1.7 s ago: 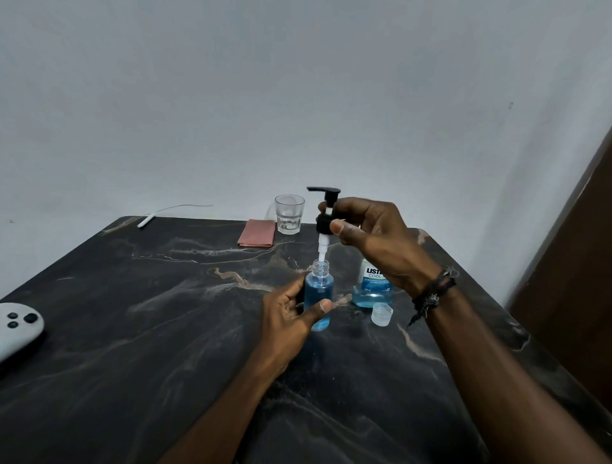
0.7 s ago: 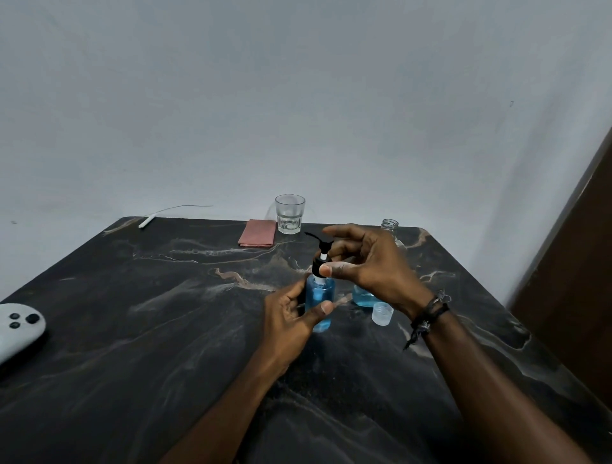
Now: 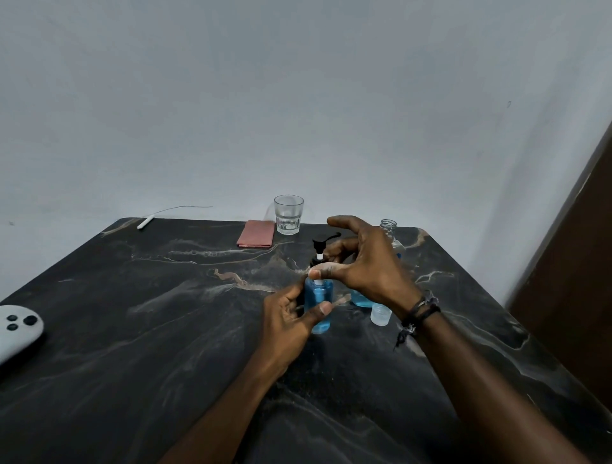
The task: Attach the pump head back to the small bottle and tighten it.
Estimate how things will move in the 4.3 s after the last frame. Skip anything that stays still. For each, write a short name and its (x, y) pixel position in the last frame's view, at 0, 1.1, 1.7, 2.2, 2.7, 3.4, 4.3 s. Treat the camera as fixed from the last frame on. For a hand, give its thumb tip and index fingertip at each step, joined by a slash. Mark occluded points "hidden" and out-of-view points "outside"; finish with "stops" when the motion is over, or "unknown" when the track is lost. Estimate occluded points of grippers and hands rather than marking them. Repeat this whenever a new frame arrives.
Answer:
right hand: (307, 276)/(326, 219) (309, 280)/(328, 216) (317, 280)/(334, 208) (316, 279)/(337, 207) (318, 283)/(340, 210) (321, 278)/(335, 218) (314, 274)/(328, 229)

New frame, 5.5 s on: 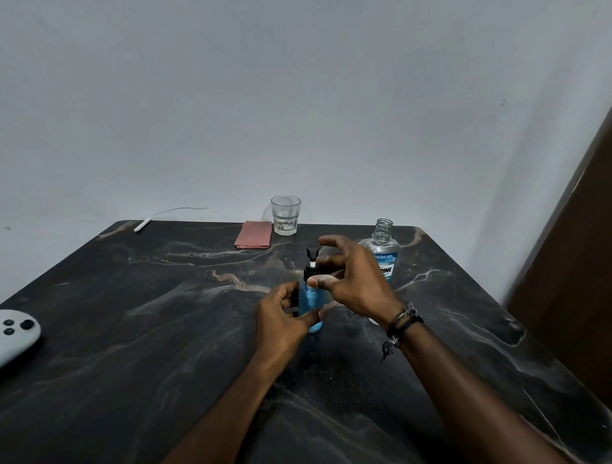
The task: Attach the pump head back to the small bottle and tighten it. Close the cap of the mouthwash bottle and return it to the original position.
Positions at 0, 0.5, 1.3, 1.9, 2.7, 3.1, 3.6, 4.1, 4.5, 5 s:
Listerine mouthwash bottle: (379, 267) (379, 267) (379, 267) (379, 267) (379, 267) (379, 267) (384, 276) (379, 299) stops
translucent mouthwash cap: (378, 315) (378, 315) (378, 315) (378, 315) (386, 307) (414, 295) (436, 278) (410, 231) (389, 245) (387, 249)
left hand: (327, 310)/(306, 285) (325, 312)/(308, 284) (327, 313)/(309, 284) (332, 308)/(288, 267) (384, 338)/(386, 318) (383, 287)/(335, 246) (383, 285)/(371, 268) (378, 305)/(367, 283) stops
right hand: (308, 283)/(318, 237) (312, 287)/(322, 242) (313, 285)/(322, 243) (378, 279)/(372, 271) (374, 310)/(386, 301) (395, 302)/(400, 285) (427, 272)/(422, 265) (409, 236)/(395, 212) (399, 249)/(368, 232) (364, 260)/(374, 230)

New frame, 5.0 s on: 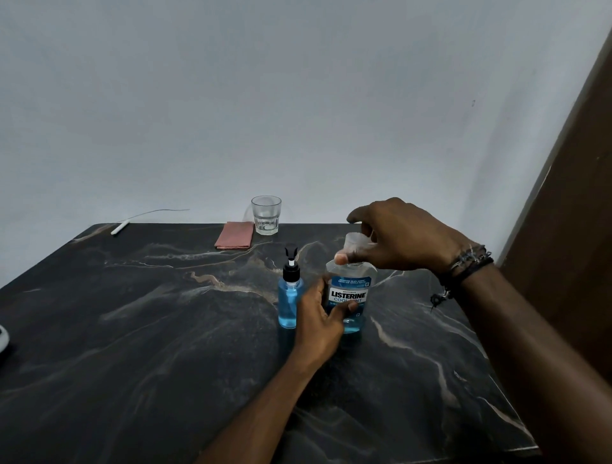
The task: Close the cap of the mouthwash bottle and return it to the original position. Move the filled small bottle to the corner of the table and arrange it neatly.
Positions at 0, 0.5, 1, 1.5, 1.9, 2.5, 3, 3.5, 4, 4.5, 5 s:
clear drinking glass: (267, 215) (267, 215) (267, 215) (267, 215) (267, 215) (267, 215) (267, 215) (265, 211) (267, 212) (252, 214) (222, 266)
left hand: (353, 302)/(343, 277) (355, 302)/(343, 277) (356, 304)/(341, 273) (358, 311)/(340, 277) (349, 337)/(330, 292) (243, 245)/(236, 228) (276, 227)/(252, 212) (281, 220)/(249, 203) (281, 219)/(256, 210) (267, 224)/(236, 206) (245, 276)/(217, 250)
right hand: (335, 256)/(346, 227) (366, 246)/(339, 233) (347, 256)/(338, 216) (360, 256)/(373, 205) (363, 258)/(391, 196) (270, 306)/(290, 278) (274, 304)/(290, 277) (268, 297)/(284, 272) (266, 302)/(288, 274) (273, 296)/(289, 281) (277, 303)/(298, 293)

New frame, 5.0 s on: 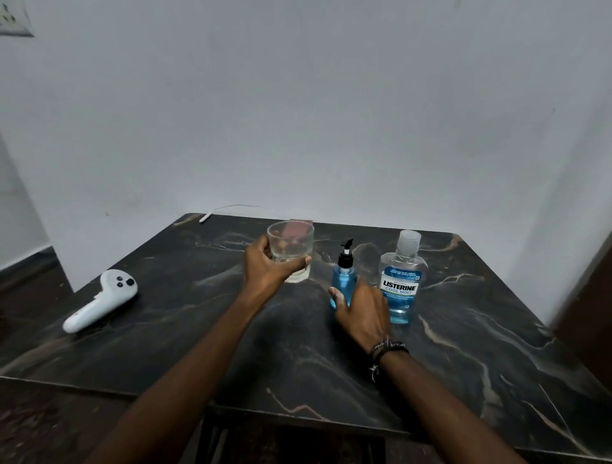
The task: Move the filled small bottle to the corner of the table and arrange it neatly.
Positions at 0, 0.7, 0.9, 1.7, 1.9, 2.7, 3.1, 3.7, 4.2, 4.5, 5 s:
black pump head: (346, 254) (340, 254) (337, 255) (366, 262) (361, 273) (359, 276) (361, 275) (354, 275) (359, 257) (354, 258) (351, 263)
small clear bottle of blue liquid: (342, 286) (335, 288) (332, 289) (379, 307) (382, 312) (377, 309) (376, 307) (368, 308) (355, 300) (346, 300) (346, 300)
clear drinking glass: (291, 251) (290, 272) (287, 273) (317, 302) (320, 305) (319, 306) (319, 306) (315, 302) (292, 279) (286, 275) (287, 276)
left hand: (308, 261)/(287, 238) (309, 288)/(283, 257) (308, 288)/(281, 258) (333, 319)/(320, 278) (335, 322)/(323, 286) (332, 322)/(321, 283) (331, 322)/(320, 284) (328, 316)/(316, 282) (313, 293)/(288, 260) (309, 290)/(279, 257) (308, 291)/(279, 260)
right hand: (332, 289)/(351, 283) (316, 282)/(345, 226) (310, 286)/(342, 229) (359, 302)/(352, 233) (360, 309)/(343, 249) (361, 308)/(343, 250) (360, 308)/(346, 252) (346, 305)/(345, 244) (332, 278)/(341, 251) (329, 277)/(338, 254) (326, 283)/(335, 259)

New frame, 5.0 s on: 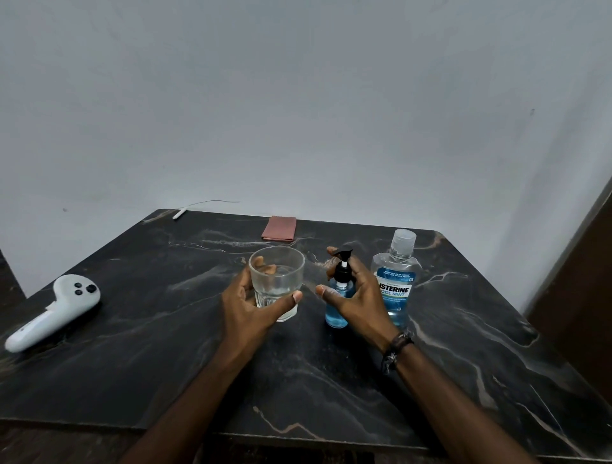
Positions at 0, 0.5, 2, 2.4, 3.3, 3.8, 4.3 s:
black pump head: (344, 265) (340, 257) (340, 257) (340, 257) (340, 257) (340, 257) (336, 248)
small clear bottle of blue liquid: (338, 304) (333, 293) (333, 293) (333, 293) (333, 293) (333, 293) (329, 283)
clear drinking glass: (277, 281) (283, 260) (308, 214) stops
left hand: (299, 296)/(266, 262) (300, 274)/(279, 246) (320, 221)/(302, 214) (320, 222)/(301, 215) (305, 226)/(290, 202) (322, 310)/(323, 280) (328, 290)/(331, 268)
right hand: (317, 286)/(326, 260) (319, 305)/(333, 283) (310, 296)/(324, 280) (311, 296)/(324, 279) (308, 299)/(327, 278) (322, 304)/(333, 280) (318, 307)/(327, 286)

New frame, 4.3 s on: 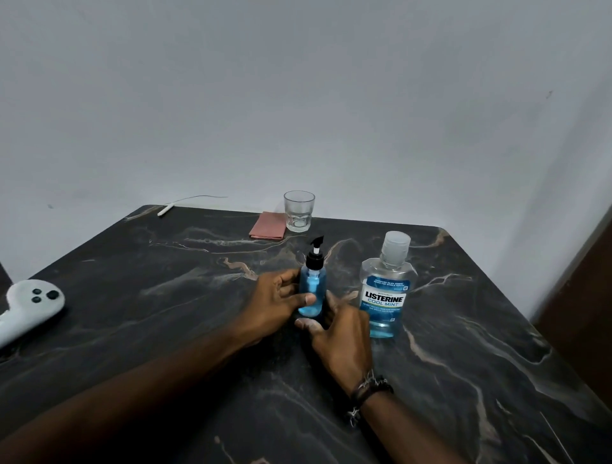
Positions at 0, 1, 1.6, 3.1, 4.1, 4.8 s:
black pump head: (316, 253) (330, 188) stops
small clear bottle of blue liquid: (311, 291) (328, 214) (330, 212) hidden (329, 215) (329, 215)
Listerine mouthwash bottle: (385, 296) (385, 296) (385, 296) (373, 221) (361, 208) (362, 208)
translucent mouthwash cap: (395, 247) (395, 247) (395, 247) (376, 177) (365, 175) (367, 175)
left hand: (311, 298)/(315, 273) (331, 219)/(327, 214) (334, 221)/(325, 220) (367, 233)/(362, 217) (356, 214)/(348, 197) (358, 222)/(349, 205)
right hand: (299, 317)/(310, 293) (299, 303)/(306, 297) (302, 299)/(308, 301) (300, 305)/(305, 304) (300, 308)/(304, 308) unknown

